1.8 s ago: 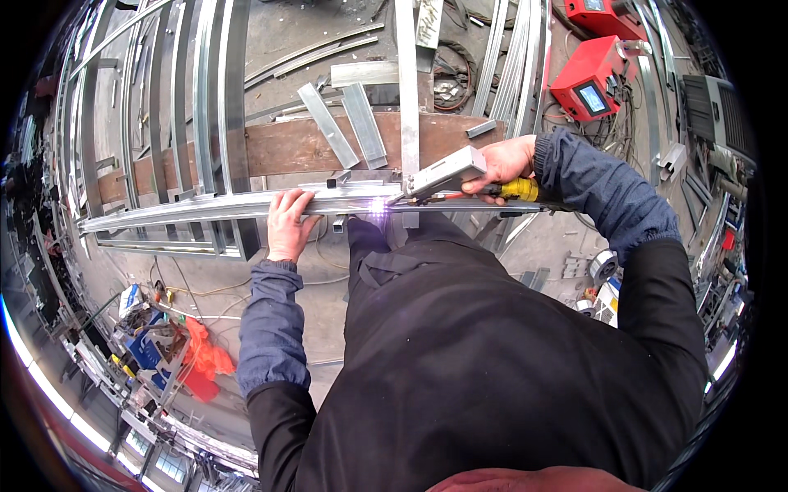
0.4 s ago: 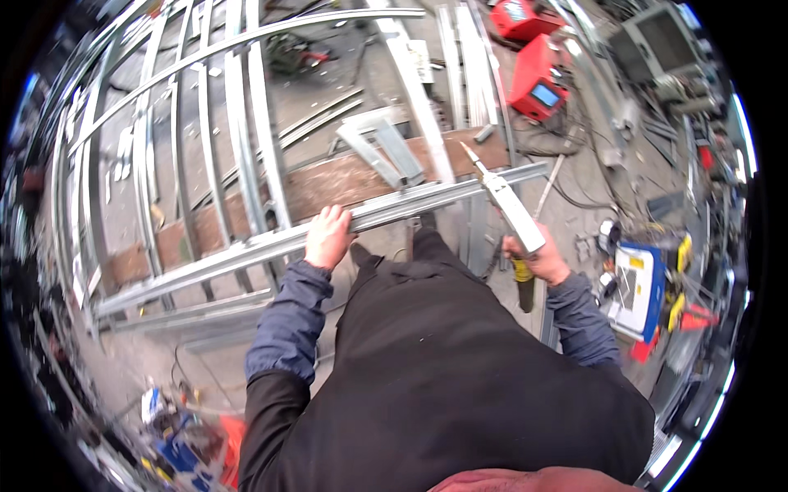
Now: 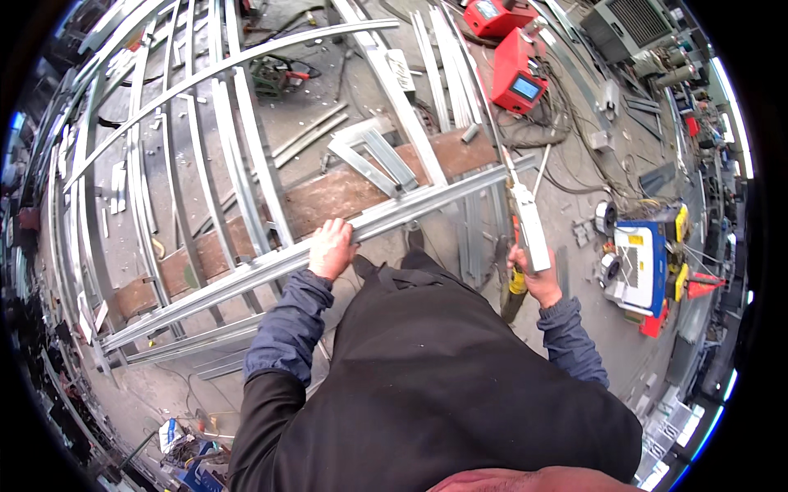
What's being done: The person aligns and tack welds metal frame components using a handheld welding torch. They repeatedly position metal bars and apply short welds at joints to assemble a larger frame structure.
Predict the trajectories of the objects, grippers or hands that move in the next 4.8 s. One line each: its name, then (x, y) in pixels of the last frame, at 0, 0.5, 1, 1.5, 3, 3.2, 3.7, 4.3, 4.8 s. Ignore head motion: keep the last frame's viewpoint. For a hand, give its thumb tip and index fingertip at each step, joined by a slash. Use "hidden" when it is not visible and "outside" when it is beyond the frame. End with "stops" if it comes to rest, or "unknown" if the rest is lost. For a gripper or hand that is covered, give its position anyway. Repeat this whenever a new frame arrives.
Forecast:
silver handheld welding torch with yellow grip: (529, 229) (535, 213) (554, 205) (566, 204) (543, 230) (538, 228) (516, 231) (511, 233) (546, 216)
left hand: (358, 248)/(350, 233) (357, 246)/(348, 231) (359, 243)/(350, 226) (361, 231)/(359, 222) (346, 245)/(342, 231) (348, 249)/(348, 235) (348, 248)/(346, 232) (365, 243)/(358, 222) (480, 206)/(474, 171)
right hand: (513, 252)/(515, 233) (517, 233)/(520, 228) (537, 219)/(532, 223) (547, 220)/(541, 227) (522, 245)/(529, 226) (519, 246)/(527, 224) (504, 251)/(516, 225) (504, 254)/(515, 234) (551, 232)/(550, 213)

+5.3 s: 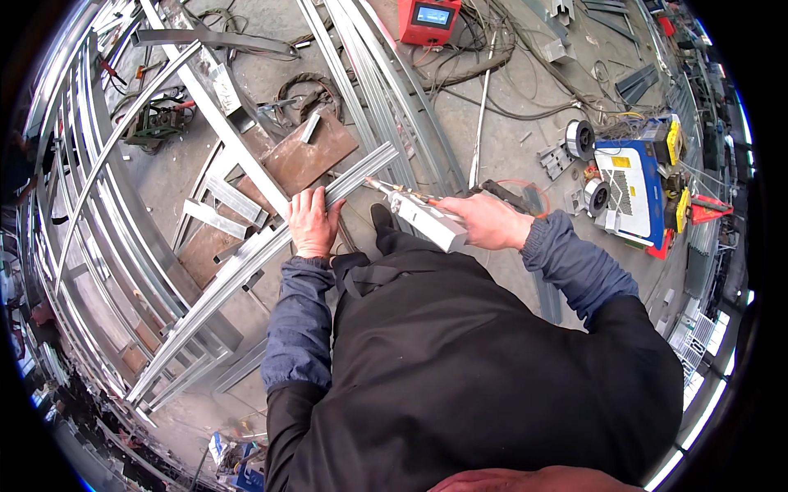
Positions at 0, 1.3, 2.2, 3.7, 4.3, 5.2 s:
silver handheld welding torch with yellow grip: (427, 221) (426, 205) (427, 204) (428, 202) (439, 206) (383, 193)
left hand: (342, 201)/(322, 186) (342, 204)/(321, 187) (341, 203)/(320, 188) (340, 205)/(319, 189) (342, 204)/(321, 187) (309, 239)/(283, 222)
right hand: (453, 233)/(434, 206) (452, 215)/(446, 197) (452, 214)/(449, 194) (456, 213)/(448, 194) (460, 220)/(445, 193) (398, 220)/(375, 192)

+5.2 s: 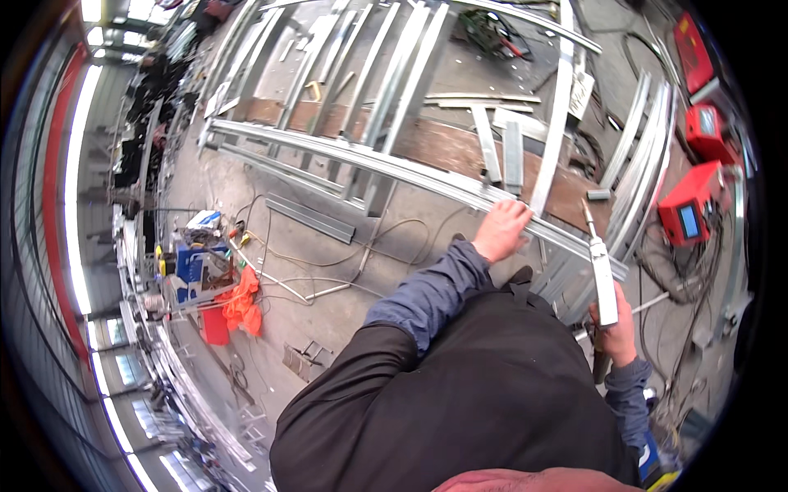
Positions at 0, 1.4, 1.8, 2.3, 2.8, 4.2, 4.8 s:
silver handheld welding torch with yellow grip: (603, 285) (654, 257) (652, 263) (652, 257) (652, 250) (657, 265) (638, 251)
left hand: (524, 241)/(530, 212) (539, 258)/(555, 228) (553, 257)/(562, 231) (552, 258)/(559, 234) (550, 258)/(558, 234) (555, 261)/(564, 235) (467, 220)/(474, 202)
right hand: (591, 307)/(600, 278) (652, 275)/(651, 266) (655, 282)/(650, 271) (657, 273)/(648, 263) (658, 267)/(652, 262) (665, 282)/(659, 267) (636, 270)/(631, 260)

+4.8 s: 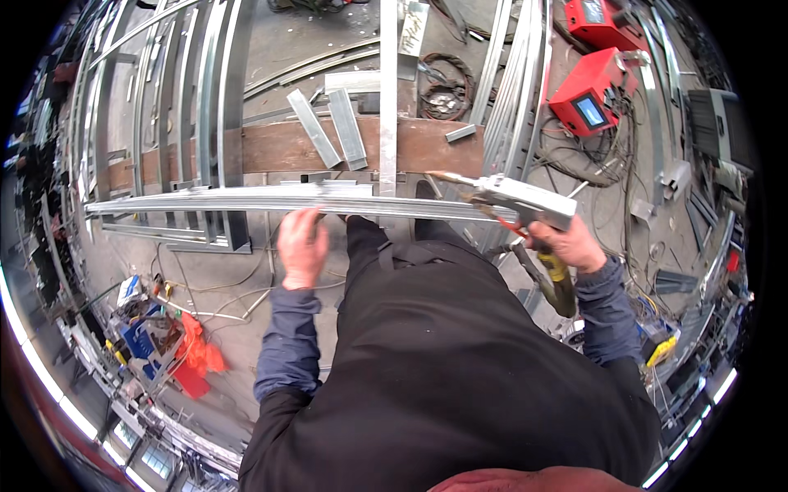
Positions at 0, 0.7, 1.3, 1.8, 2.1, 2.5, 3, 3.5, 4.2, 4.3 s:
silver handheld welding torch with yellow grip: (527, 203) (388, 263) (381, 276) (374, 275) (370, 274) (372, 271) (374, 270) (375, 272) (380, 274) (382, 276)
left hand: (321, 225)/(320, 206) (300, 217)/(295, 189) (306, 210)/(299, 186) stops
right hand: (528, 228)/(522, 213) (395, 281)/(387, 240) (390, 289)/(385, 255) (384, 287)/(380, 254) (379, 285)/(377, 254) (385, 287)/(378, 251) (385, 285)/(380, 250) (383, 284)/(382, 250) (388, 288)/(384, 254) (390, 290)/(386, 255)

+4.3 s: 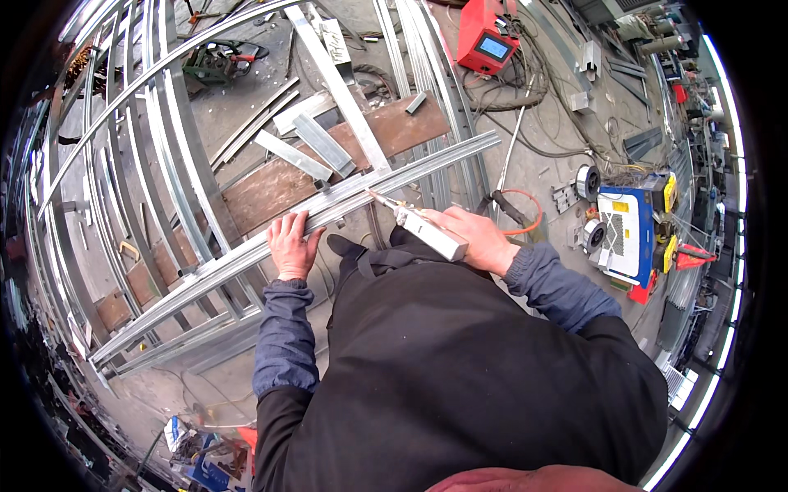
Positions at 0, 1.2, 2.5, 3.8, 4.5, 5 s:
silver handheld welding torch with yellow grip: (431, 232) (402, 134) (406, 134) (357, 221) (301, 280) (297, 283)
left hand: (323, 229)/(305, 211) (323, 238)/(305, 216) (322, 240)/(305, 217) (250, 269)/(232, 253) stops
right hand: (444, 243)/(425, 211) (422, 147)/(408, 148) (426, 145)/(411, 146) (375, 236)/(332, 202) (323, 288)/(282, 262) (320, 285)/(278, 266)

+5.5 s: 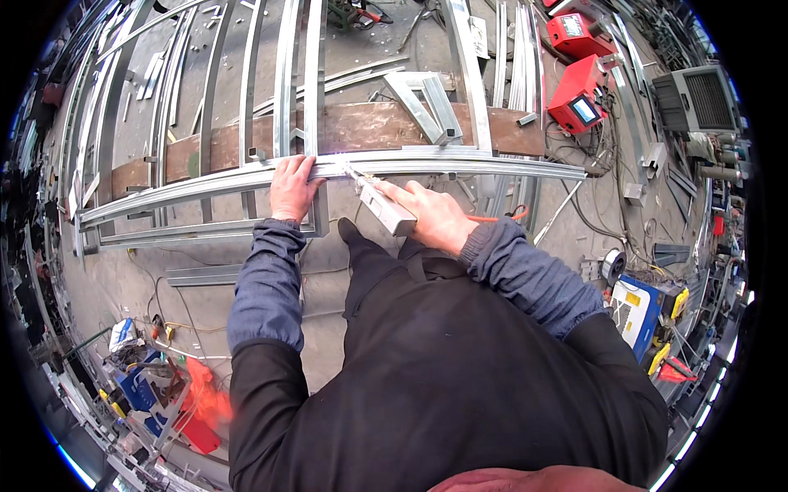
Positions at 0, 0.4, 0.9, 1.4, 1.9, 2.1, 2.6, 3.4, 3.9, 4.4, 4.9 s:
silver handheld welding torch with yellow grip: (385, 208) (390, 211) (393, 213) (395, 214) (397, 216) (412, 215) (414, 128) (396, 119) (392, 117) (398, 122) (401, 121)
right hand: (401, 224)/(379, 183) (405, 231)/(385, 186) (408, 234)/(388, 189) (409, 234)/(390, 190) (410, 233)/(393, 192) (422, 235)/(405, 190) (428, 150)/(412, 136) (410, 132)/(407, 137) (408, 134)/(410, 137) (416, 137)/(409, 139) (419, 137)/(419, 140)

